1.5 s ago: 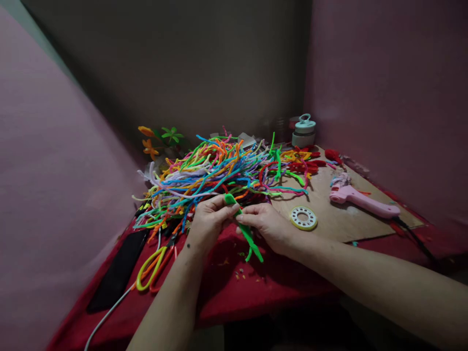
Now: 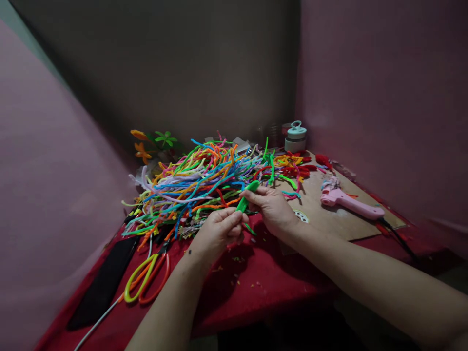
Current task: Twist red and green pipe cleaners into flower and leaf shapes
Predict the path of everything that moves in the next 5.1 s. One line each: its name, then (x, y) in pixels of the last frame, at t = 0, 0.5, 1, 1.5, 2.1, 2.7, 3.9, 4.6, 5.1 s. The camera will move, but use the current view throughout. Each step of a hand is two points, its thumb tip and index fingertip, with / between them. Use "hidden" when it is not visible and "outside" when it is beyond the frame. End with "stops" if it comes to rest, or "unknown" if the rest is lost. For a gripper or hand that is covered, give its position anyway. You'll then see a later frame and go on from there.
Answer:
green pipe cleaner leaf: (246, 199) (245, 201) (245, 200) (248, 199) (261, 197) (268, 199) (225, 209) (219, 215) (213, 213)
left hand: (244, 212)/(247, 223) (242, 213)/(244, 225) (240, 214)/(241, 226) (245, 219)/(238, 233) (258, 217)/(255, 232) (268, 220)/(271, 232) (226, 203)/(228, 199) (216, 204)/(216, 209) (208, 202)/(206, 211)
right hand: (243, 194)/(244, 196) (252, 183)/(253, 188) (255, 179)/(257, 185) (256, 176)/(260, 184) (263, 171)/(272, 175) (264, 169)/(273, 175) (229, 216)/(229, 228) (228, 216)/(222, 233) (227, 220)/(225, 229)

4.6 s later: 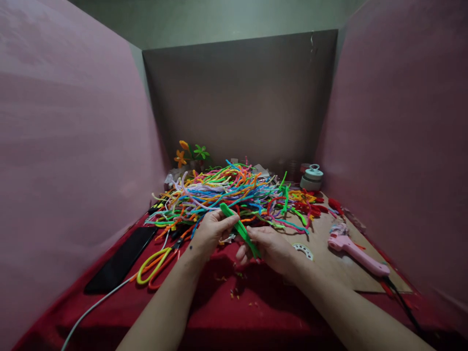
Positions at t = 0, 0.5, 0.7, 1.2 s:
right hand: (247, 229)/(238, 243) (245, 233)/(240, 241) (242, 238)/(241, 246) (242, 237)/(241, 248)

